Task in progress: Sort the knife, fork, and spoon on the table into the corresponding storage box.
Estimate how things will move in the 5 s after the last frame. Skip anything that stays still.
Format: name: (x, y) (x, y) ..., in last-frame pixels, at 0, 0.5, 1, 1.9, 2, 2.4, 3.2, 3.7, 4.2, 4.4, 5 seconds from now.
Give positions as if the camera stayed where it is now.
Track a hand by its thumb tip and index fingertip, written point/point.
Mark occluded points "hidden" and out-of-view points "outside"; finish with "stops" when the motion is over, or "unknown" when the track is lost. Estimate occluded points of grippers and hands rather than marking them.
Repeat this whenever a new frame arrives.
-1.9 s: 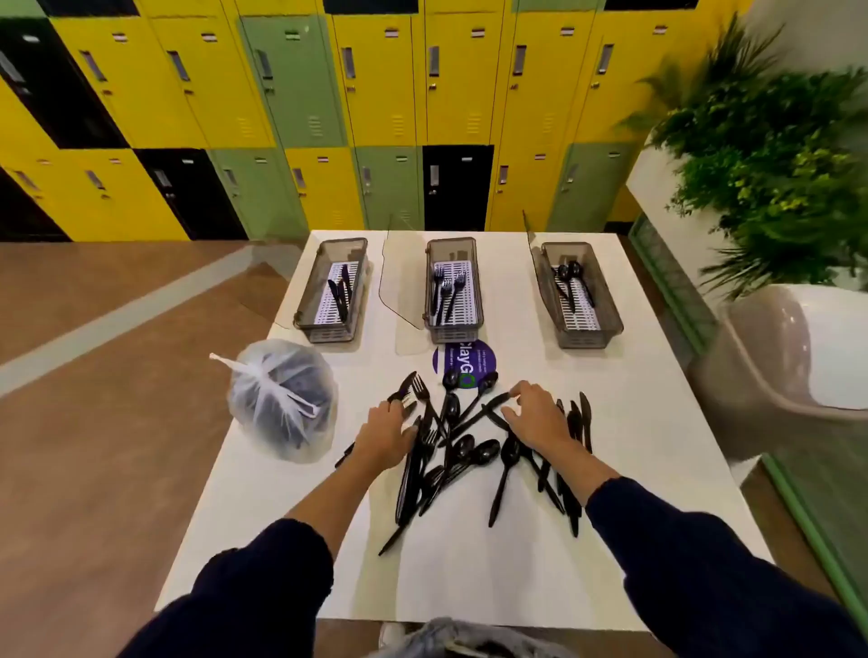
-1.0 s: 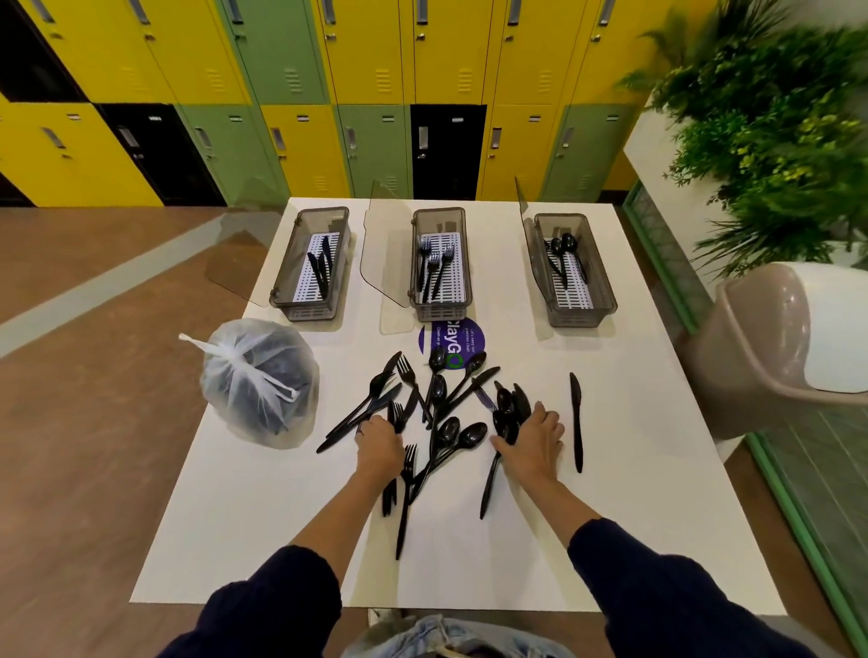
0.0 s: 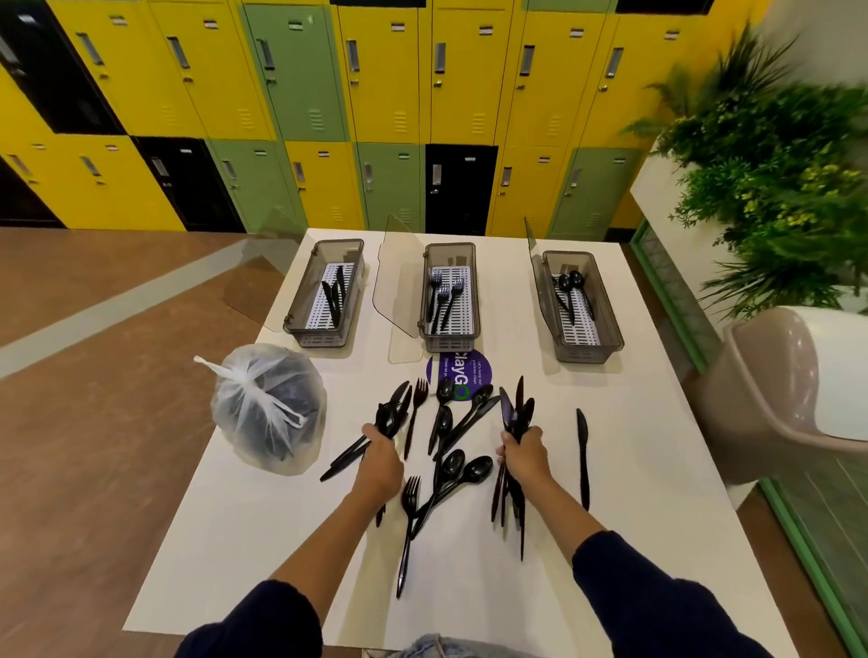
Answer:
bunch of black plastic cutlery: (387, 441) (459, 427) (463, 418) (472, 406) (480, 402) (503, 392) (525, 371) (520, 351) (527, 351) (526, 354) (484, 367)
left hand: (384, 456)/(367, 431) (465, 397)/(482, 407) (480, 407)/(471, 401) (485, 408)/(485, 395) (494, 404)/(494, 391) (518, 393)/(515, 383) (533, 372)/(528, 366) (528, 357)/(526, 350) (536, 356)/(533, 350) (536, 356)/(535, 350) (498, 367)/(504, 372)
right hand: (508, 440)/(515, 436) (469, 386)/(457, 391) (466, 383)/(458, 394) (545, 345)/(530, 355) (515, 356)/(515, 370) (517, 373)/(526, 377) (575, 332)/(564, 340) (566, 306)/(569, 306) (590, 300)/(583, 293) (579, 290)/(573, 296) (537, 298)/(534, 305)

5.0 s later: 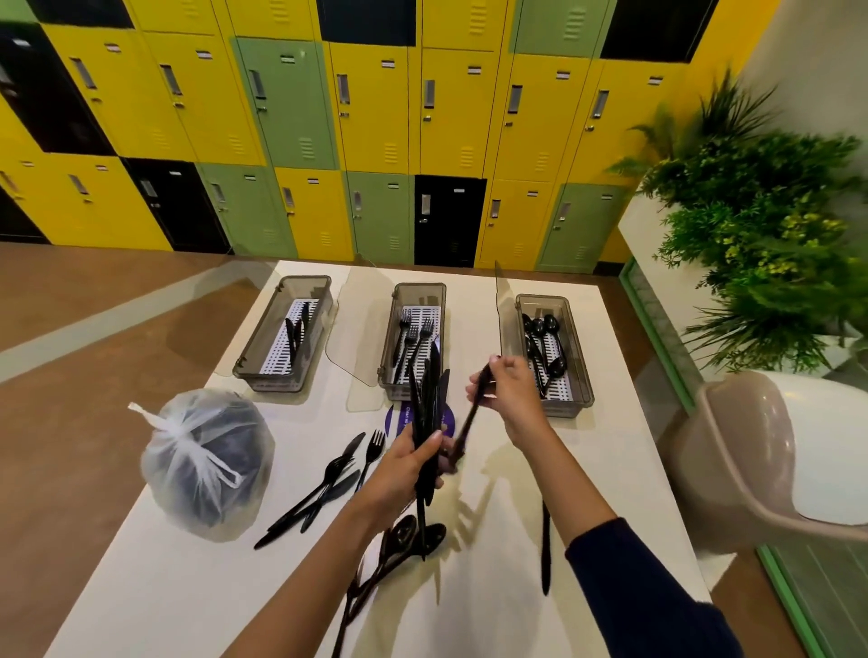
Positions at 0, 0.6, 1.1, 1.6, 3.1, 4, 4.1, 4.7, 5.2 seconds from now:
bunch of black plastic cutlery: (427, 434) (372, 429) (361, 425) (367, 426) (253, 403) (257, 398) (256, 394) (249, 412) (258, 399)
left hand: (444, 434)/(453, 438) (391, 417)/(405, 414) (374, 409)/(388, 412) (382, 408)/(399, 413) (260, 379)/(273, 381) (265, 370)/(285, 370) (264, 371)/(284, 370) (263, 377)/(283, 375) (270, 364)/(287, 368)
right hand: (493, 356)/(489, 363) (417, 350)/(412, 356) (451, 339)/(432, 352) (388, 370)/(388, 384) (292, 287)/(299, 292) (247, 337)/(259, 346) (250, 325)/(254, 328) (281, 275)/(286, 276) (244, 357)/(249, 359)

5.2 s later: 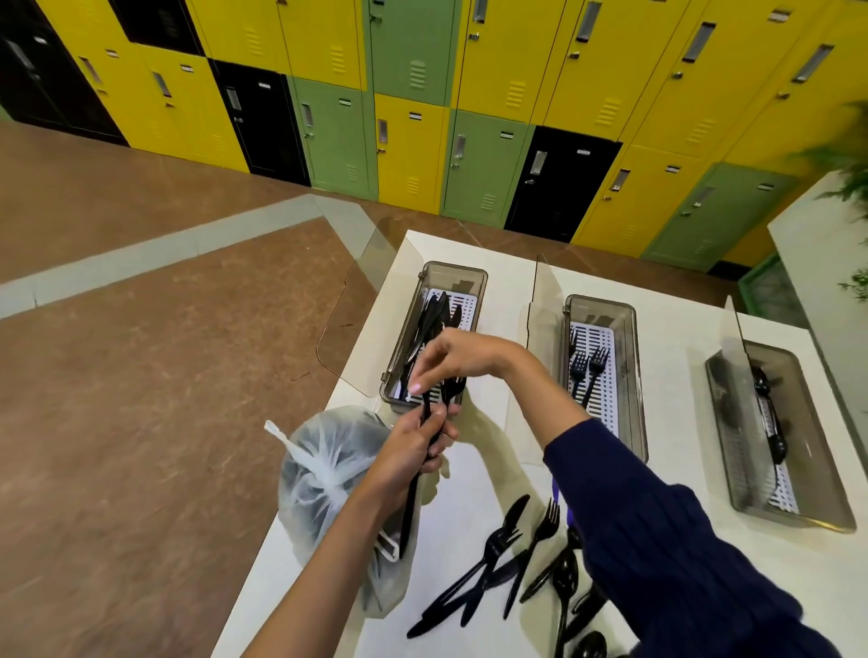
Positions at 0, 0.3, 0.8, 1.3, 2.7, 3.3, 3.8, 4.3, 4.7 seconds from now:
bunch of black plastic cutlery: (425, 448) (418, 448) (433, 437) (473, 371) hidden hidden hidden hidden hidden
bunch of black plastic cutlery: (475, 575) (475, 575) (475, 575) (475, 575) (491, 556) (483, 547) (470, 545) (526, 548) (552, 536)
bunch of black plastic knives and spoons: hidden hidden hidden hidden (606, 568) (632, 570) (653, 567) (694, 634) outside
black plastic fork: (533, 554) (533, 554) (533, 554) (533, 554) (533, 554) (533, 554) (533, 554) (533, 554) (553, 526)
black plastic spoon: (557, 556) (557, 556) (557, 556) (557, 556) (557, 556) (557, 556) (557, 556) (557, 556) (571, 535)
left hand: (443, 405)/(460, 410) (442, 402)/(457, 408) (437, 425)/(451, 428) (472, 382)/(483, 393) (475, 585)/(465, 540) (456, 579)/(445, 548) (461, 581)/(450, 542) (519, 566)/(519, 555) (567, 558)/(531, 539)
right hand: (414, 391)/(412, 388) (417, 394)/(418, 393) (453, 258)/(453, 263) (468, 334)/(461, 330) (601, 544)/(657, 558) (624, 566)/(635, 560) (641, 569)/(661, 548) (681, 620)/(687, 637) outside

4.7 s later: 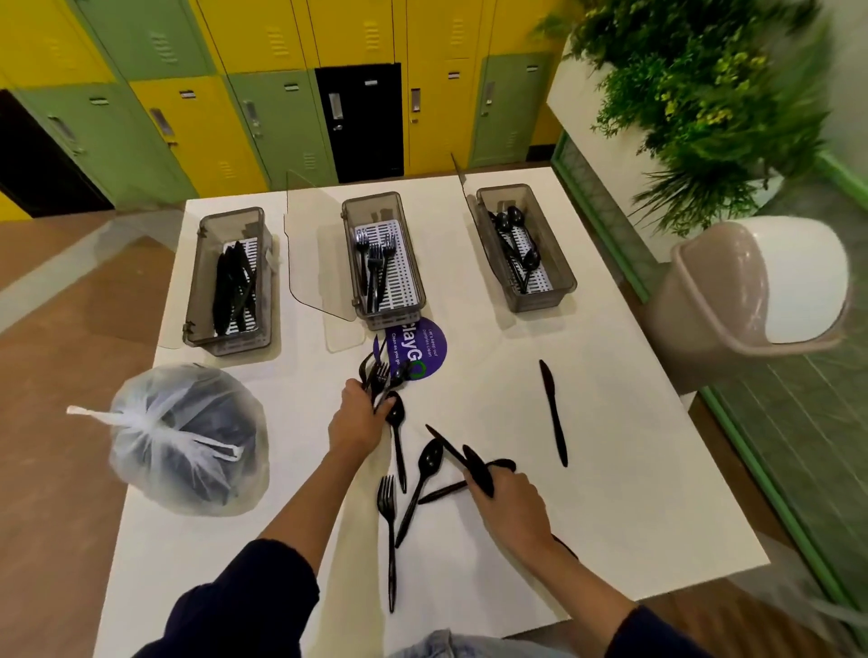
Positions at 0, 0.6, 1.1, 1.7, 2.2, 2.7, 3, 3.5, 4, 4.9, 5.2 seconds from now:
bunch of black plastic cutlery: (373, 387) (336, 421) (356, 461) (359, 443) (369, 479) (379, 497) (406, 474) (451, 447) (464, 449) (424, 408) (430, 407)
bunch of black plastic knives and spoons: (486, 479) (464, 423) (427, 439) (485, 410) (558, 398) (554, 406) (526, 423) (492, 453) (502, 466) (516, 452) (552, 444)
black plastic knife: (553, 412) (553, 412) (553, 412) (553, 412) (560, 421) (564, 435) (540, 456) hidden hidden hidden hidden
black plastic fork: (391, 541) (391, 541) (391, 541) (391, 541) (391, 541) (382, 504) hidden hidden hidden hidden hidden
black plastic spoon: (462, 483) (465, 417) hidden hidden hidden hidden hidden hidden hidden hidden hidden
black plastic spoon: (420, 487) (420, 487) (429, 508) (485, 405) hidden hidden hidden hidden hidden hidden hidden
black plastic spoon: (399, 437) (399, 437) (371, 443) hidden hidden hidden hidden hidden hidden hidden hidden
left hand: (391, 397)/(364, 399) (344, 432)/(338, 438) (386, 458)/(360, 469) (363, 443)/(362, 461) (380, 474)/(369, 493) (391, 512)/(370, 530) (402, 469)/(404, 487) (455, 420)/(454, 438) (479, 404)/(484, 456) (413, 379)/(424, 373) (419, 373)/(425, 369)
right hand: (466, 471)/(482, 497) (456, 435)/(468, 433) (415, 467)/(444, 454) (474, 406)/(479, 418) (521, 394)/(551, 384) (546, 413)/(555, 405) (513, 414)/(518, 407) (468, 432)/(465, 449) (468, 439)/(472, 471) (483, 431)/(487, 449) (510, 408)/(511, 426)

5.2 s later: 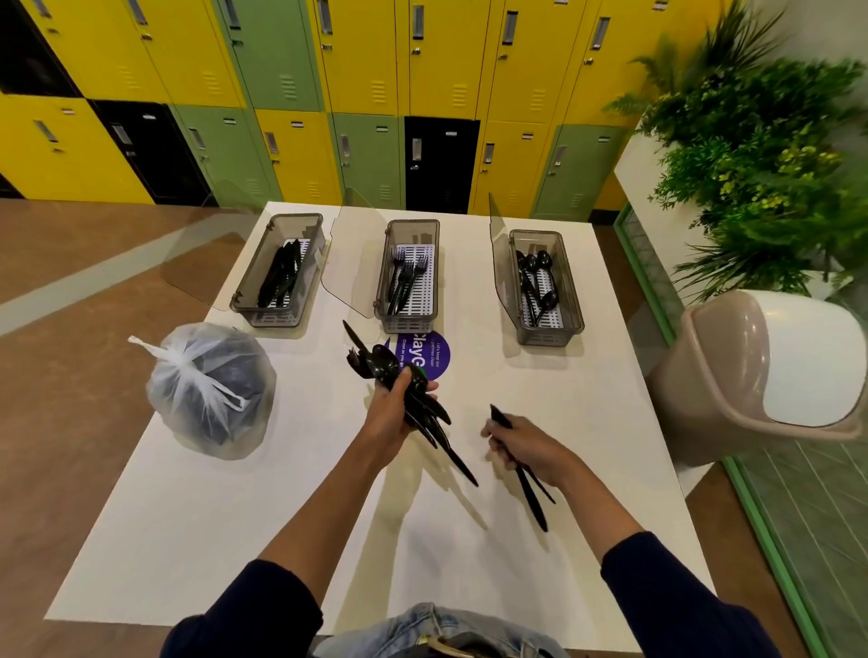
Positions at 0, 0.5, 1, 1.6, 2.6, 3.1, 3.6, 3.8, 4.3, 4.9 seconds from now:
bunch of black plastic cutlery: (406, 393) (442, 412) (422, 397) (420, 371) (430, 352) (397, 367) (359, 372) (339, 372) (307, 363) (278, 356)
bunch of black plastic knives and spoons: (519, 465) (480, 395) (462, 378) hidden hidden hidden hidden hidden hidden hidden
left hand: (409, 368)/(417, 368) (464, 398)/(461, 383) (457, 385)/(460, 383) (451, 358)/(443, 359) (462, 342)/(457, 342) (430, 360)/(425, 355) (388, 359)/(390, 368) (366, 357)/(369, 367) (334, 339)/(340, 348) (300, 330)/(304, 343)
right hand: (488, 422)/(484, 438) (478, 347)/(470, 370) (466, 335)/(451, 358) (498, 322)/(486, 334) (483, 296)/(482, 310) (431, 273)/(432, 292) (379, 272)/(381, 287) (395, 230)/(387, 238) (305, 306)/(315, 310) (294, 187)/(295, 201)

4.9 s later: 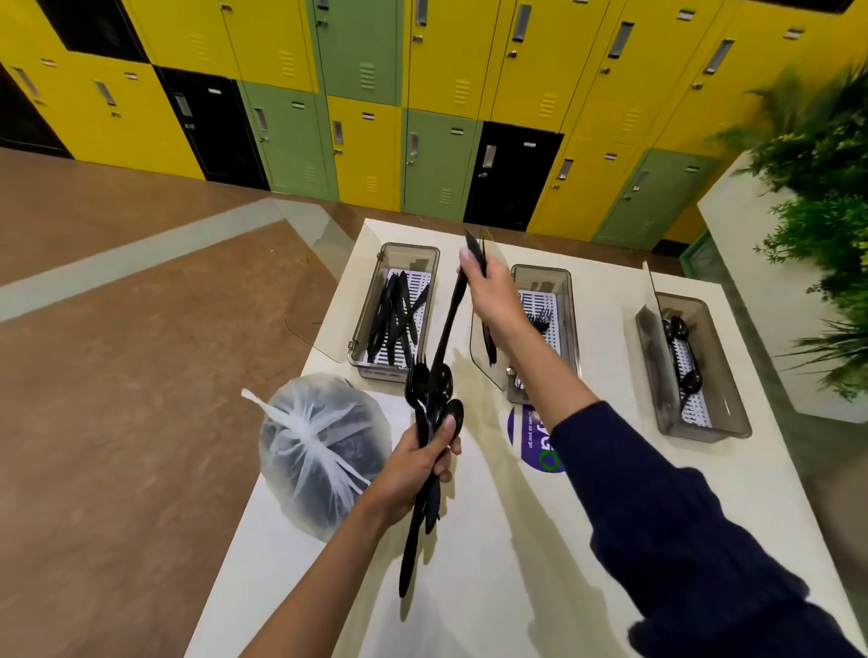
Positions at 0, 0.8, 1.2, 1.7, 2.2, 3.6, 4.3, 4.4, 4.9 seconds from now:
bunch of black plastic cutlery: (427, 448) (405, 415) (413, 417) (422, 428) (406, 418) (515, 460) (603, 502) (614, 507) (626, 496)
left hand: (455, 419)/(458, 435) (430, 384)/(426, 407) (436, 382)/(435, 398) (448, 390)/(441, 415) (432, 391)/(423, 410) (549, 431)/(550, 456) (641, 466)/(639, 500) (651, 466)/(653, 502) (663, 470)/(660, 499)
right hand: (466, 247)/(458, 259) (389, 267)/(415, 275) (401, 353)/(416, 352) (416, 310)/(416, 315) (458, 230)/(449, 238) (559, 334)/(565, 346) (638, 435)/(653, 462) (650, 426)/(663, 452) (739, 369)/(733, 388)

